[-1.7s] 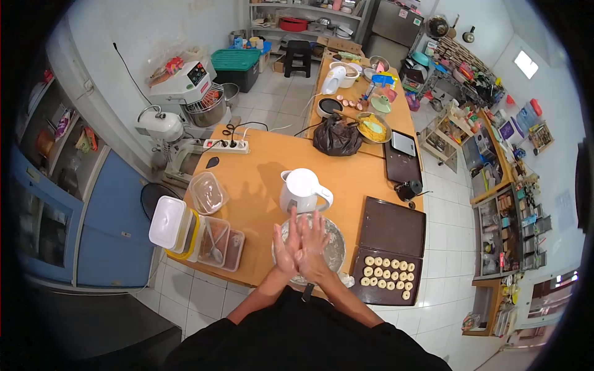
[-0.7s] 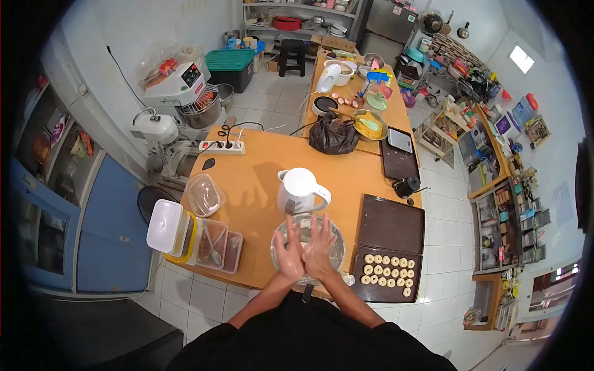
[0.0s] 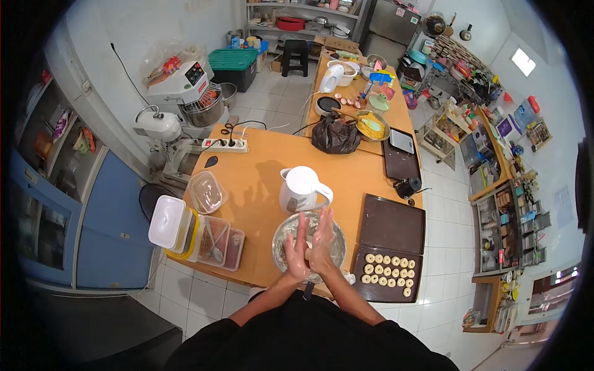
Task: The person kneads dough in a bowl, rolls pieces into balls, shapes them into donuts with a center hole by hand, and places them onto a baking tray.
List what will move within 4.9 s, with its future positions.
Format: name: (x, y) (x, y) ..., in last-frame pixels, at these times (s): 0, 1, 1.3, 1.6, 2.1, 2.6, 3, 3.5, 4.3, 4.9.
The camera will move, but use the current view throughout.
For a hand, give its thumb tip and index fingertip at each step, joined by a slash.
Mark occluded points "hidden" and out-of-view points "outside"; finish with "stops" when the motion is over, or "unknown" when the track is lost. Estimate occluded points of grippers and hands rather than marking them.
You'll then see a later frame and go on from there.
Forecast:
left hand: (284, 231)/(303, 212) (285, 226)/(299, 212) (290, 226)/(308, 212) (282, 220)/(310, 210) (292, 230)/(311, 211) (289, 223)/(314, 214) (296, 223)/(316, 214) (295, 233)/(319, 220) (284, 224)/(310, 213) (296, 227)/(318, 217)
right hand: (311, 230)/(324, 206) (308, 237)/(317, 213) (305, 237)/(320, 216) (303, 250)/(310, 220) (313, 232)/(320, 208) (303, 247)/(313, 218) (305, 254)/(312, 225) (322, 236)/(331, 212) (296, 251)/(308, 219) (309, 233)/(320, 212)

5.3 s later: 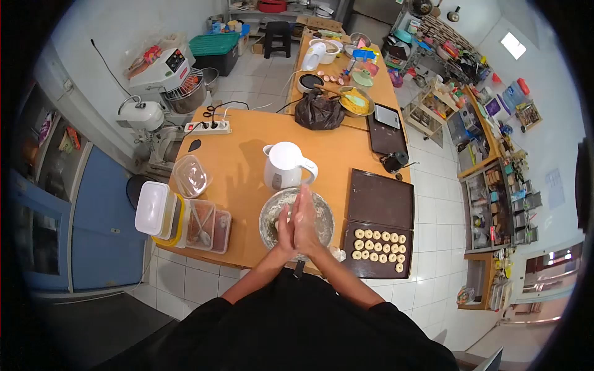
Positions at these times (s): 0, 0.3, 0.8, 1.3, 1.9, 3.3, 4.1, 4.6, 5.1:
small round piece of dough: hidden hidden hidden (297, 225) hidden (285, 215) stops
left hand: (282, 214)/(299, 191) (286, 202)/(303, 190) (278, 198)/(293, 181) (266, 191)/(295, 176) (266, 188)/(292, 173) (263, 182)/(301, 171) (251, 183)/(294, 166) (252, 184)/(293, 169) (254, 186)/(296, 173)
right hand: (295, 211)/(303, 187) (316, 190)/(316, 174) (296, 214)/(301, 182) (289, 208)/(299, 181) (278, 218)/(286, 186) (279, 244)/(288, 214) (284, 239)/(289, 212) (281, 242)/(286, 216) (288, 234)/(296, 207)

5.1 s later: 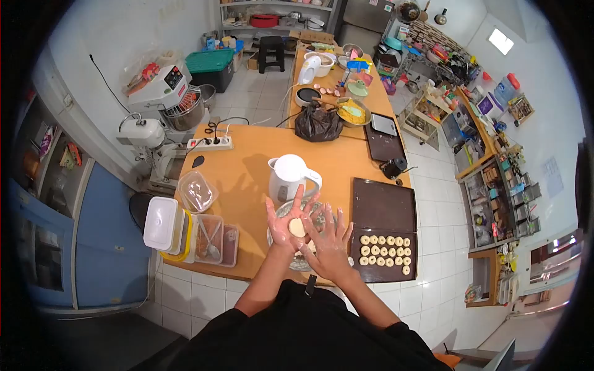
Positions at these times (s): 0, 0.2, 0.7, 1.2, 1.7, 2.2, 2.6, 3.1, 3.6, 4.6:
small round piece of dough: (297, 227) (299, 228) (304, 226) (311, 228) (312, 220) (318, 217) (318, 220) (312, 226) stops
left hand: (265, 197)/(304, 184) (267, 200)/(304, 186) (270, 197)/(308, 181) (278, 200)/(317, 185) (275, 194)/(314, 176) (279, 190)/(317, 174) (280, 192)/(316, 175) (275, 197)/(312, 178) (280, 196)/(319, 178) (275, 194)/(312, 174)

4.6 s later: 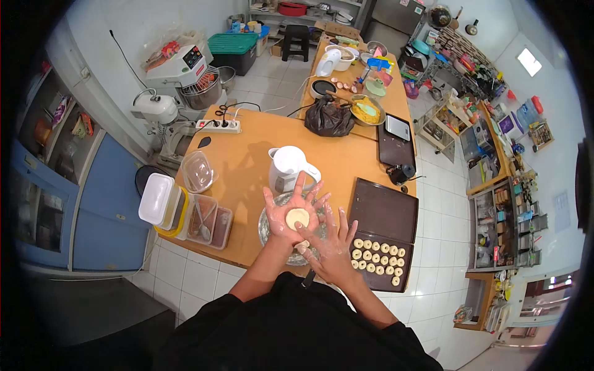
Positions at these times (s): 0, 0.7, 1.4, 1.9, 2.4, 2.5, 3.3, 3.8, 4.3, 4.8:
right hand: (301, 247)/(301, 223) (297, 236)/(304, 212) (294, 252)/(295, 225) (304, 239)/(311, 211) (288, 238)/(294, 212) (286, 236)/(292, 210) (303, 249)/(303, 225) (304, 241)/(310, 213) (292, 239)/(300, 212) (294, 247)/(299, 222)

